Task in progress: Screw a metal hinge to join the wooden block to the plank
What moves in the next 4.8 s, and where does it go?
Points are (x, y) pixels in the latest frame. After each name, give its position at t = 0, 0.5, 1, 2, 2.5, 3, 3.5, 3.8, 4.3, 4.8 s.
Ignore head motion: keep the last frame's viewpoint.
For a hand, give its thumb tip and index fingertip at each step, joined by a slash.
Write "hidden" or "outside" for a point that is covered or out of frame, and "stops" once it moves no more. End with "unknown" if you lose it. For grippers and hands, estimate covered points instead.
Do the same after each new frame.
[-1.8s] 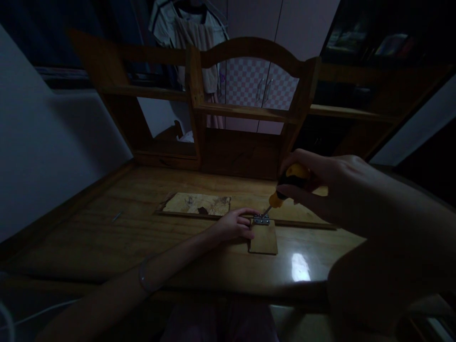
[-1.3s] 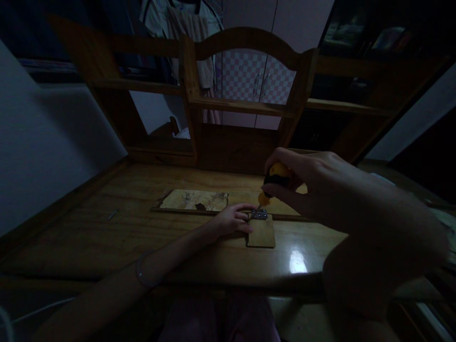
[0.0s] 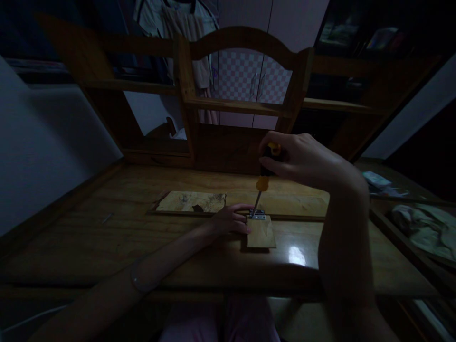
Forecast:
right hand: (266, 162)/(264, 155) (264, 169)/(264, 163) stops

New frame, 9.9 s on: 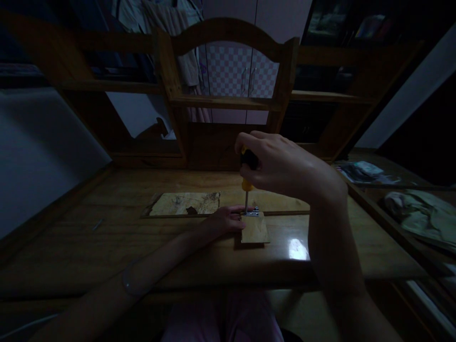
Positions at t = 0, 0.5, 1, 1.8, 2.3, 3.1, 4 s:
yellow and black screwdriver: (248, 181) (249, 179) (250, 179) (251, 180) (253, 180) (252, 180) (345, 233)
left hand: (248, 228)/(253, 207) (247, 228)/(253, 208) (247, 227)/(253, 208) (248, 225)/(254, 209) (248, 228)/(254, 209) (248, 223)/(250, 202) (238, 216)/(235, 201)
right hand: (246, 164)/(243, 155) (246, 162)/(249, 155) (244, 163)/(251, 151) (246, 162)/(253, 155) (249, 161)/(248, 157) (247, 167)/(246, 158) (372, 236)/(360, 223)

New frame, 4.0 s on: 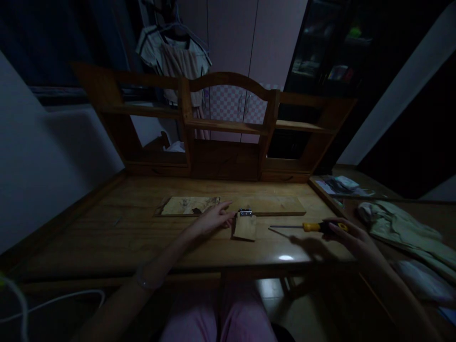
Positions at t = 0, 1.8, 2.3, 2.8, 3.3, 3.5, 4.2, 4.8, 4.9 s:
yellow and black screwdriver: (315, 227) (330, 215) (272, 213) (268, 209) (268, 208) (286, 203) (281, 189) (272, 186) (271, 186)
left hand: (236, 214)/(233, 203) (247, 194)/(248, 195) (251, 207)/(251, 207) (250, 210)/(250, 209) stops
right hand: (330, 226)/(325, 219) (341, 229)/(334, 228) (259, 223)/(262, 223) (256, 219)/(261, 221) (259, 217)/(262, 218) (287, 212)/(289, 204) (282, 193)/(293, 174) (273, 188)/(281, 172) (272, 187)/(279, 171)

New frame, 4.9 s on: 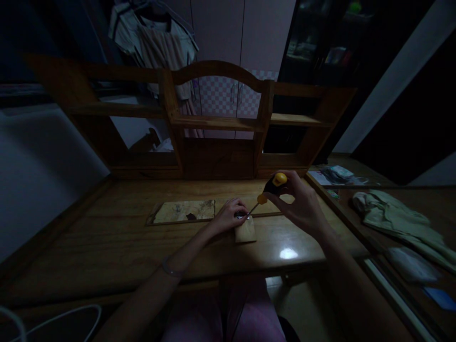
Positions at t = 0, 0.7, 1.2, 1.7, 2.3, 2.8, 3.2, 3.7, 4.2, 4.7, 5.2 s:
yellow and black screwdriver: (267, 194) (266, 190) (261, 193) (257, 190) (257, 190) (257, 192) stops
left hand: (247, 217)/(248, 215) (229, 219)/(226, 219) (247, 233)/(244, 223) stops
right hand: (268, 196)/(276, 178) (266, 186)/(270, 169) (263, 184)/(257, 173) (258, 184)/(250, 162) (253, 181)/(254, 166) (258, 184)/(250, 160) (259, 184)/(250, 160) (256, 182)/(249, 165) (251, 182)/(252, 170) (254, 184)/(252, 167) (258, 189)/(248, 168)

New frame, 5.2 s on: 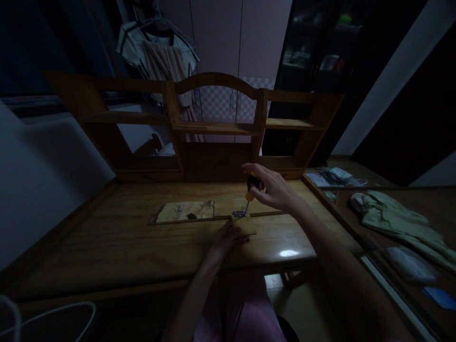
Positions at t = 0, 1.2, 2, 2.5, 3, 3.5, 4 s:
yellow and black screwdriver: (251, 193) (255, 192) (257, 186) (292, 189) (302, 228) (295, 228) (294, 228)
small square wooden block: (244, 226) hidden (244, 230) (244, 231) (241, 229) (238, 207) (237, 204)
right hand: (252, 188)/(242, 168) (256, 185)/(251, 172) (259, 178)/(255, 165) (308, 180)/(307, 179) (318, 226)/(317, 224) (312, 224)/(313, 223) (307, 225)/(310, 220)

